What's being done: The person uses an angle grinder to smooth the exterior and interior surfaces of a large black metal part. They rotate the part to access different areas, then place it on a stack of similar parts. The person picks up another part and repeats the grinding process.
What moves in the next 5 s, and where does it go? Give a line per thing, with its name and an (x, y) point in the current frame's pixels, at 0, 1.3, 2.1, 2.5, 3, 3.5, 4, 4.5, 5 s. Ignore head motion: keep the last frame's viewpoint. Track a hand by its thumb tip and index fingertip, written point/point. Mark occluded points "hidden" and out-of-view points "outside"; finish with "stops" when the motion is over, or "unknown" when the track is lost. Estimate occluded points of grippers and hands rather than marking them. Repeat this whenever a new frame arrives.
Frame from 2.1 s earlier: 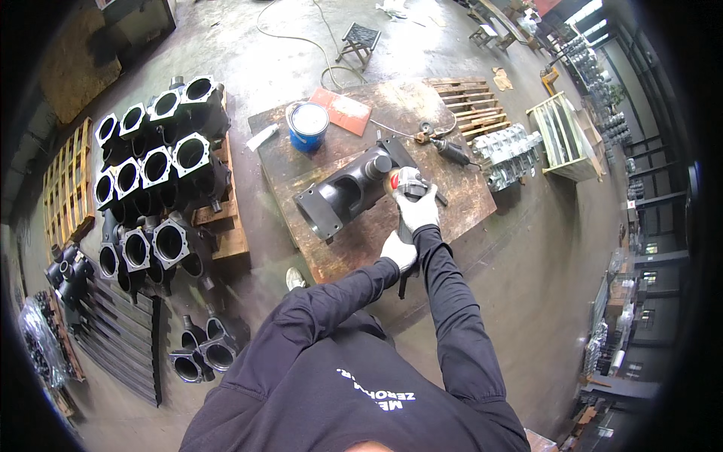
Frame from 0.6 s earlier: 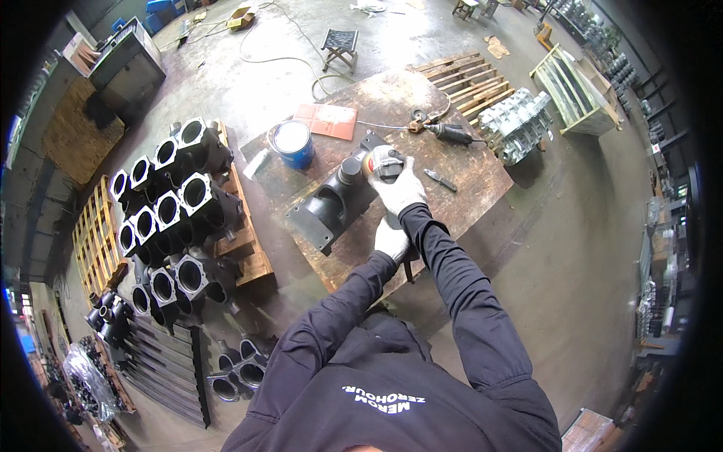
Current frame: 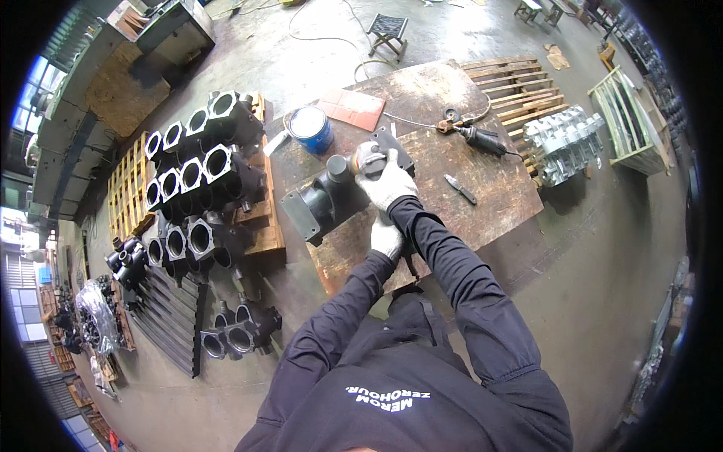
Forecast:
angle grinder with red disc: (372, 166) (365, 155) (360, 150) (361, 144) (356, 148) (350, 147) (353, 141) (350, 130) (351, 134)
left hand: (398, 211)/(398, 204) (403, 192)/(400, 184) (409, 181)/(402, 175) (412, 173)/(402, 170) (409, 174)/(399, 172) (400, 169)/(392, 165) (407, 165)/(395, 161) (402, 144)/(387, 143) (407, 147)/(392, 143)
right hand: (361, 179)/(396, 150) (365, 170)/(376, 140) (363, 168)/(371, 137) (361, 160)/(369, 126) (363, 163)/(366, 133) (356, 162)/(358, 133) (356, 157)/(358, 123) (352, 148)/(350, 117) (355, 153)/(353, 119)

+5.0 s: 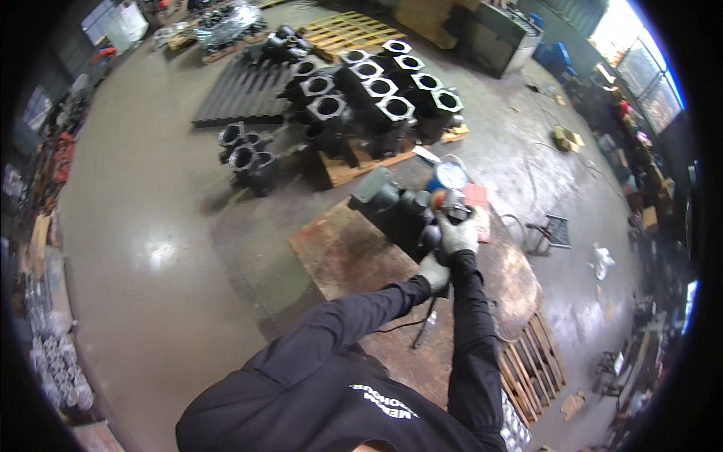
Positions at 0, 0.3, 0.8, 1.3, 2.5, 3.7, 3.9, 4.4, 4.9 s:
angle grinder with red disc: (454, 209) (445, 221) (421, 236) (420, 244) (412, 247) (396, 228) (393, 222) stops
left hand: (456, 261)/(455, 249) (442, 278)/(433, 263) (400, 296)/(397, 283) (382, 292)/(382, 283) (358, 268)/(366, 265) (340, 233)/(348, 236) (337, 221)/(346, 225) (333, 209)/(343, 217) (337, 208)/(347, 216)
right hand: (440, 214)/(468, 207) (425, 223)/(455, 220) (397, 230)/(429, 237) (397, 230)/(425, 246) (396, 228)/(419, 261) (387, 201)/(396, 236) (388, 195)/(394, 228) (391, 194)/(390, 228) (390, 191)/(393, 222)

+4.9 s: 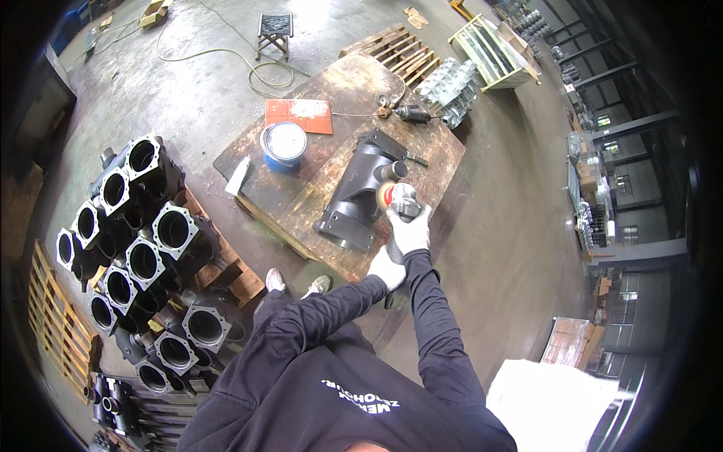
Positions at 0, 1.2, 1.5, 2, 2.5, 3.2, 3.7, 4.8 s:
angle grinder with red disc: (404, 205) (388, 181) (391, 176) (374, 166) (372, 165) (396, 161) (432, 172) (383, 181)
left hand: (406, 259)/(392, 250) (399, 241)/(380, 230) (391, 238)/(383, 229) (377, 216)/(375, 206) (376, 213)/(373, 202) (400, 218)/(390, 211) (427, 232)/(413, 219) (389, 237)/(378, 229)
right hand: (390, 211)/(418, 202) (371, 192)/(402, 181) (374, 185)/(407, 174) (362, 171)/(393, 163) (360, 173)/(390, 164) (377, 169)/(408, 160) (417, 175)/(445, 170) (365, 189)/(396, 177)

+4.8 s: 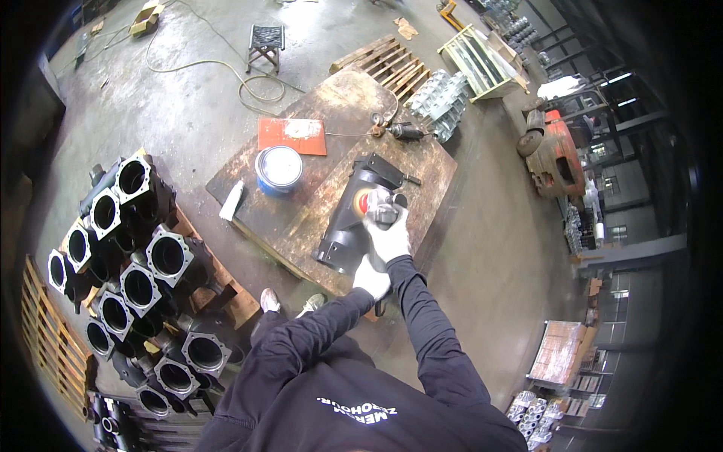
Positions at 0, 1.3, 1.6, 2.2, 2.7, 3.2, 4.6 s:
angle grinder with red disc: (382, 210) (384, 193) (416, 192) (398, 198) (382, 219) (386, 225) (415, 230)
left hand: (388, 265)/(376, 256) (394, 247)/(378, 239) (412, 253)/(398, 241) (403, 264)/(388, 250) (394, 274)/(380, 262) (397, 282)/(384, 270) (417, 280)/(400, 270)
right hand: (365, 221)/(395, 207) (371, 202)/(400, 189) (399, 200)/(430, 193) (383, 211)/(415, 198) (367, 227)/(397, 214) (372, 234)/(401, 223) (403, 237)/(427, 229)

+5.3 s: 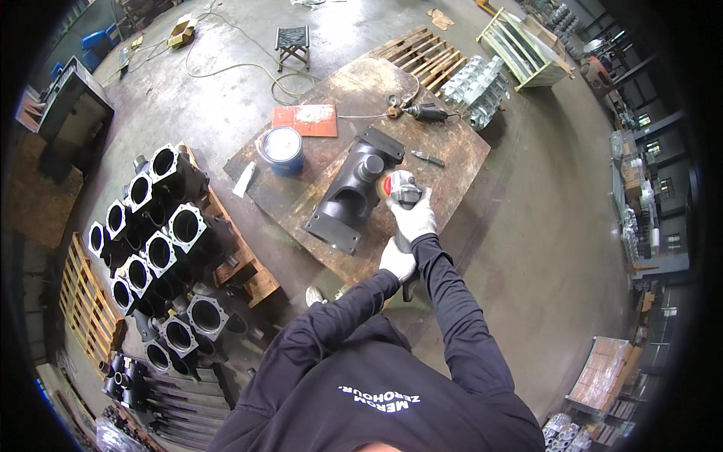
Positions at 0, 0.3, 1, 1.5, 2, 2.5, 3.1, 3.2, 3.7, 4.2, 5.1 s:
angle grinder with red disc: (404, 192) (414, 180) (442, 184) (480, 240) (477, 214) (480, 192) (483, 183) (485, 185) (494, 196) (486, 181) (454, 141)
left hand: (415, 245)/(405, 238) (428, 237)/(413, 230) (459, 231)/(435, 224) (376, 202)/(346, 196) (363, 187)/(340, 177) (361, 195)/(341, 183) (359, 176)/(346, 176) (361, 173)/(346, 171) (336, 285)/(329, 291) (352, 242)/(339, 245) (345, 185)/(328, 195)
right hand: (390, 202)/(421, 188) (399, 190)/(431, 176) (430, 203)/(447, 178) (472, 224)/(485, 218) (470, 204)/(482, 198) (472, 188)/(481, 178) (473, 176)/(482, 166) (475, 177)/(483, 168) (484, 180)/(493, 179) (478, 166)/(483, 161) (458, 153)/(452, 135)

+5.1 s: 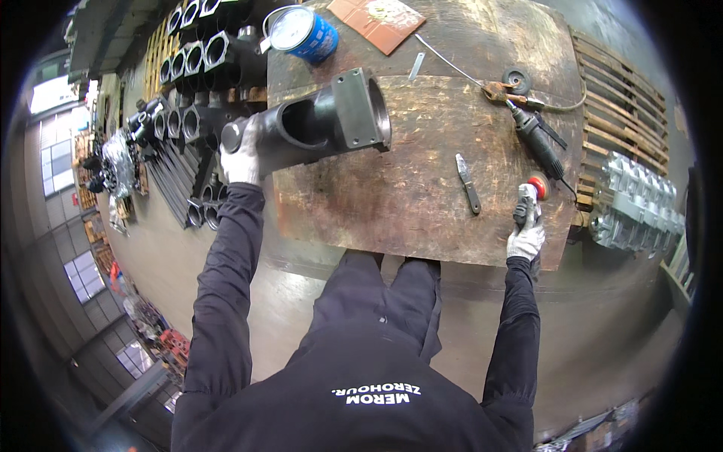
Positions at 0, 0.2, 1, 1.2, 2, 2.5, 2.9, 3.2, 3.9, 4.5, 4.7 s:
large black flanged metal part: (307, 129) (306, 129) (304, 130) (319, 134) (334, 169) (345, 193) (352, 185) (359, 183) (320, 184) (315, 160) (318, 159)
left hand: (252, 124)/(244, 119) (247, 128)/(238, 124) (268, 127)/(245, 119) (270, 129)/(250, 120) (257, 196)/(244, 181) (273, 186)/(267, 168) (297, 158)/(291, 140) (309, 147)/(304, 131) (256, 138)/(253, 123) (259, 82)/(241, 77) (244, 86)/(225, 82)
right hand: (519, 226)/(535, 203) (512, 223)/(519, 200) (439, 144)/(436, 148) (424, 110)/(408, 121) (432, 184)/(417, 179) (434, 244)/(412, 232) (440, 232)/(415, 218) (454, 225)/(425, 208) (400, 243)/(386, 234) (340, 212)/(353, 207) (332, 211)/(349, 202)

